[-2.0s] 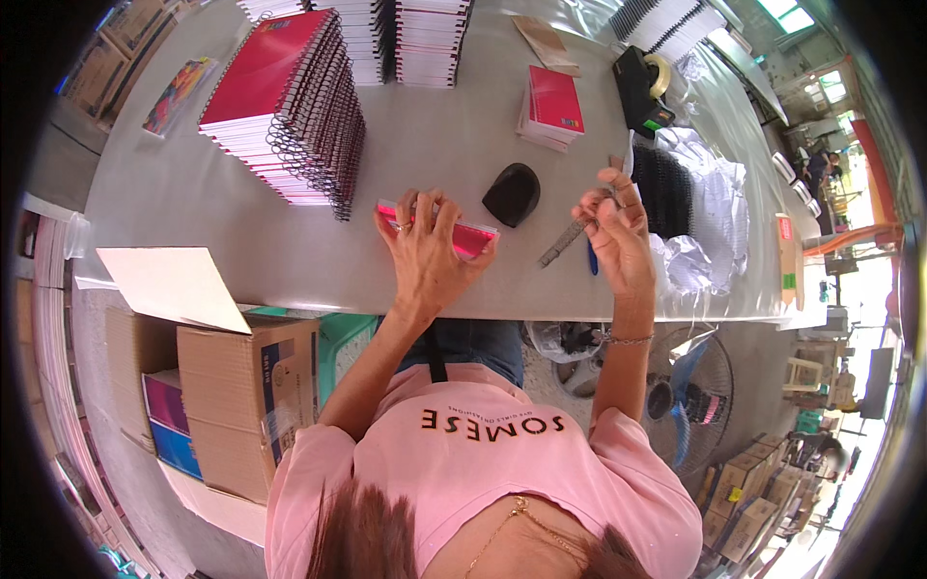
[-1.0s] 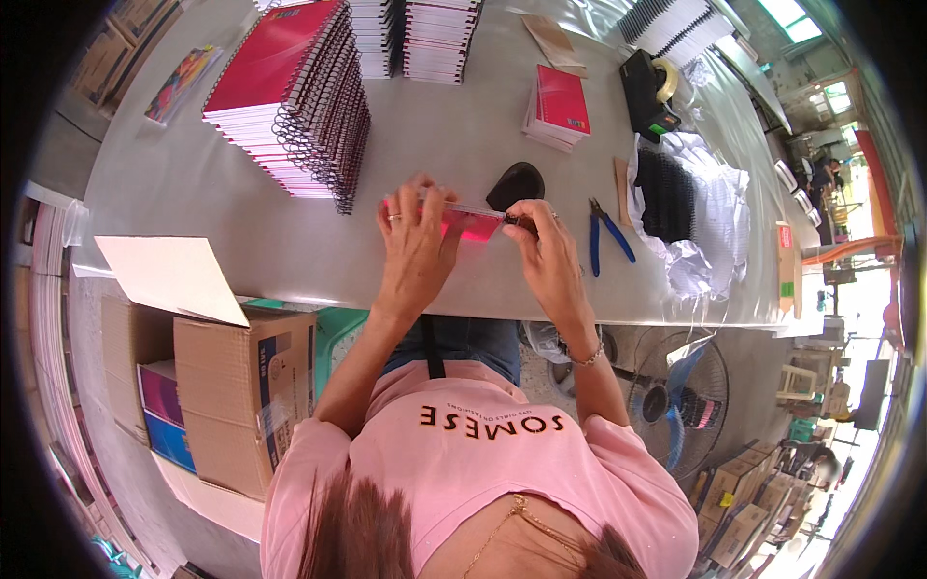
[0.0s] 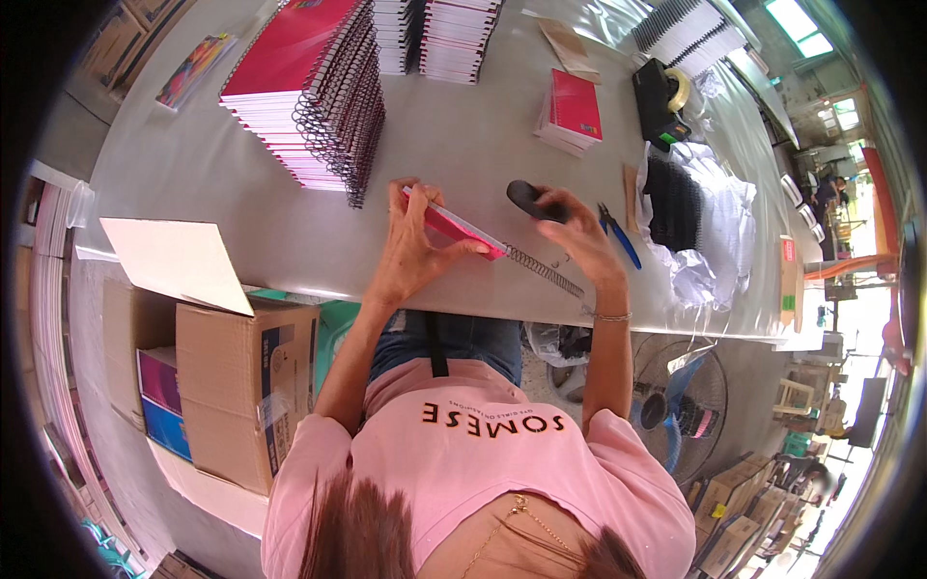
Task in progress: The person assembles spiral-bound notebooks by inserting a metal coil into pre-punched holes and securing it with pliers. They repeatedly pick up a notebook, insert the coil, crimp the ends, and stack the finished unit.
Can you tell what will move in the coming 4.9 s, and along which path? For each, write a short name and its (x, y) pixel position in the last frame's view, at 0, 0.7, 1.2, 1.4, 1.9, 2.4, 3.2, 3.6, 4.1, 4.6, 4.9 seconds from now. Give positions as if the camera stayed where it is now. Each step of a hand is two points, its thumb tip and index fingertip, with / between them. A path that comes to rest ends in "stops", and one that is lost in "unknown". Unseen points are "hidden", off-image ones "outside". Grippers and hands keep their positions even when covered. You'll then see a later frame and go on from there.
pink-red notebook: (453, 226) (454, 228) (463, 239) (460, 236) (461, 238) (462, 236) (471, 243) (491, 225) stops
black spiral coil: (543, 269) (525, 295) (541, 287) (527, 280) (513, 266) (519, 280) (489, 246) (503, 215) stops
black oval rubber pad: (536, 201) (535, 218) (548, 265) (543, 224) (536, 235) (511, 250) (490, 214) (528, 205) stops
blue-handled pliers: (616, 232) (616, 232) (616, 232) (616, 232) (616, 232) (616, 232) (616, 232) (606, 236) (621, 250) (500, 268) (470, 263)
left hand: (484, 253)/(442, 197) (482, 257)/(443, 201) (488, 263)/(448, 200) (486, 261)/(438, 186) (484, 261)/(436, 180) (481, 261)/(441, 186) (488, 265)/(448, 185) (466, 217)/(450, 195) (461, 221)/(455, 209) (463, 227)/(460, 207) (451, 228)/(456, 213)
right hand: (533, 235)/(537, 207) (527, 261)/(534, 241) (575, 300)/(549, 273) (547, 261)/(546, 239) (543, 263)/(534, 250) (529, 293)/(513, 259) (496, 245)/(495, 220) (576, 236)/(603, 211) (610, 257)/(629, 235) (485, 286)/(500, 241) (460, 282)/(470, 241)

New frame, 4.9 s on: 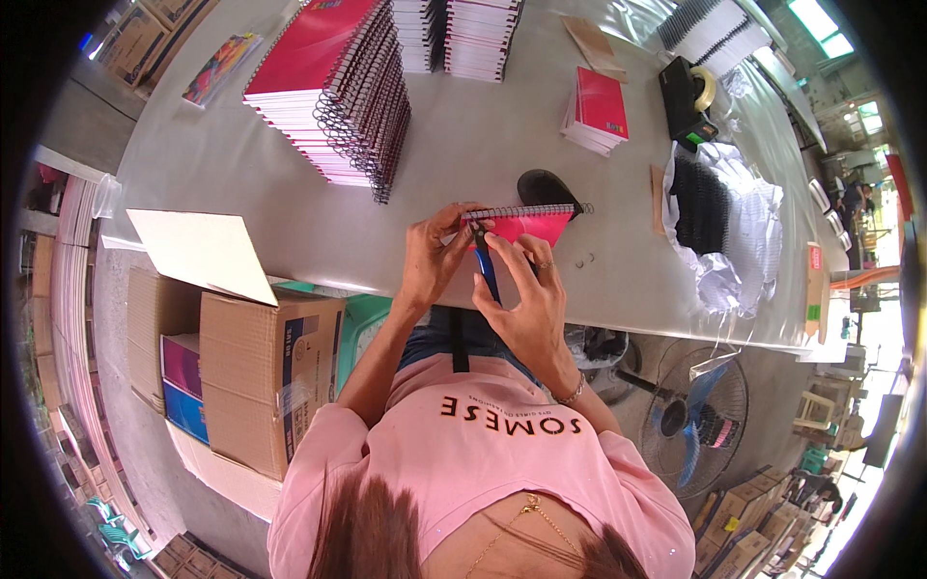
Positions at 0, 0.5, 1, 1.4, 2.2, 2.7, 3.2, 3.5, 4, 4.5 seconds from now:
pink-red notebook: (521, 226) (519, 227) (506, 213) (299, 29) (319, 38) (321, 36) (308, 40) stops
black spiral coil: (527, 210) (523, 207) (516, 179) (250, 9) (286, 22) (286, 24) (272, 35) stops
blue-handled pliers: (487, 258) (486, 262) (600, 266) (645, 252) (655, 258) stops
pink-red notebook: (601, 103) (601, 103) (601, 103) (601, 103) (601, 103) (600, 99) (621, 101) (562, 171) (498, 241) (496, 227)
left hand: (476, 224)/(481, 209) (472, 233)/(480, 214) (471, 211)/(461, 191) (232, 30)/(232, 32) (242, 64)/(262, 51) (228, 62)/(261, 49) (473, 166)/(468, 120) (526, 180)/(521, 157) (507, 249)/(489, 219) (527, 241)/(501, 216)
right hand: (483, 279)/(494, 237) (482, 284)/(490, 244) (590, 251)/(592, 233) (628, 241)/(637, 223) (634, 144)/(638, 135) (609, 110)/(617, 118) (622, 136)/(624, 131) (623, 196)/(631, 185) (720, 240)/(726, 242) (737, 233)/(732, 221)

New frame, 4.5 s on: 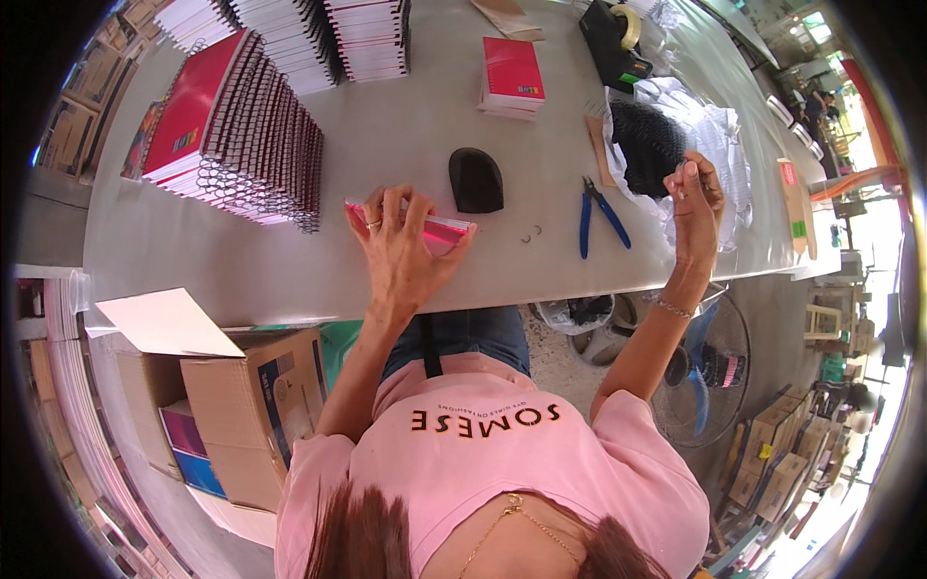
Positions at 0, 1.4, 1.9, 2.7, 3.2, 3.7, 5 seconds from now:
black oval rubber pad: (475, 179) (475, 179) (475, 179) (471, 182) (491, 227) (526, 240) (474, 259)
black spiral coil: (675, 156) (498, 211) (503, 214) (506, 260) (504, 269) (513, 265) hidden
left hand: (465, 230)/(429, 213) (433, 223)/(415, 190) (430, 222)/(395, 198) (444, 242)/(394, 196) (450, 248)/(398, 202) (461, 254)/(400, 189) (458, 261)/(405, 183)
right hand: (690, 167)/(683, 155) (483, 219)/(486, 206) (481, 215)/(483, 204) (477, 216)/(475, 188) (504, 268)/(503, 238) (545, 271)/(516, 238) (496, 285)/(475, 247)

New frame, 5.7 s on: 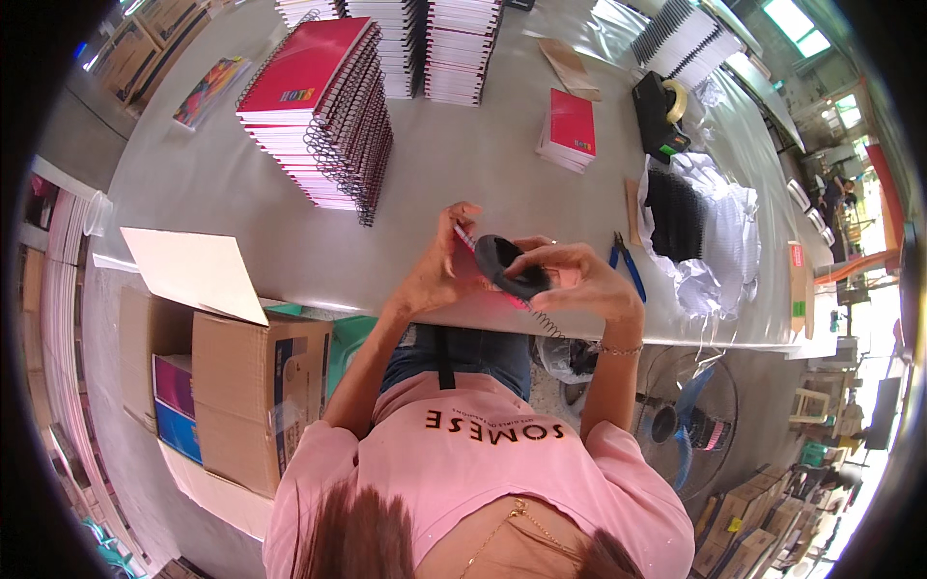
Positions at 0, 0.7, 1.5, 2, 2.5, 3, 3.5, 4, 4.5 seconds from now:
black oval rubber pad: (511, 268) (528, 205) (542, 212) stops
blue-handled pliers: (623, 259) (623, 259) (624, 270) (483, 267) (473, 268) (476, 282) (516, 282) (614, 239) (615, 239)
pink-red notebook: (481, 266) (503, 251) (507, 245) (508, 245) (507, 245) (506, 244) (494, 234) (316, 24) (236, 64)
black spiral coil: (529, 307) (515, 246) (520, 234) (521, 233) (517, 225) (516, 222) (500, 206) outside (273, 37)
left hand: (500, 292)/(473, 208) (496, 251)/(474, 209) (484, 237)/(483, 222) (474, 239)/(481, 225) (463, 242)/(477, 224) (460, 245)/(475, 228) (460, 233)/(459, 213) (222, 47)/(215, 28) outside
right hand: (522, 291)/(508, 259) (530, 230)/(542, 194) (626, 268)/(630, 245) (478, 296)/(499, 250) (467, 299)/(487, 254) (467, 302)/(476, 270) (516, 283)/(511, 254) (601, 247)/(616, 227) (597, 245)/(611, 227)

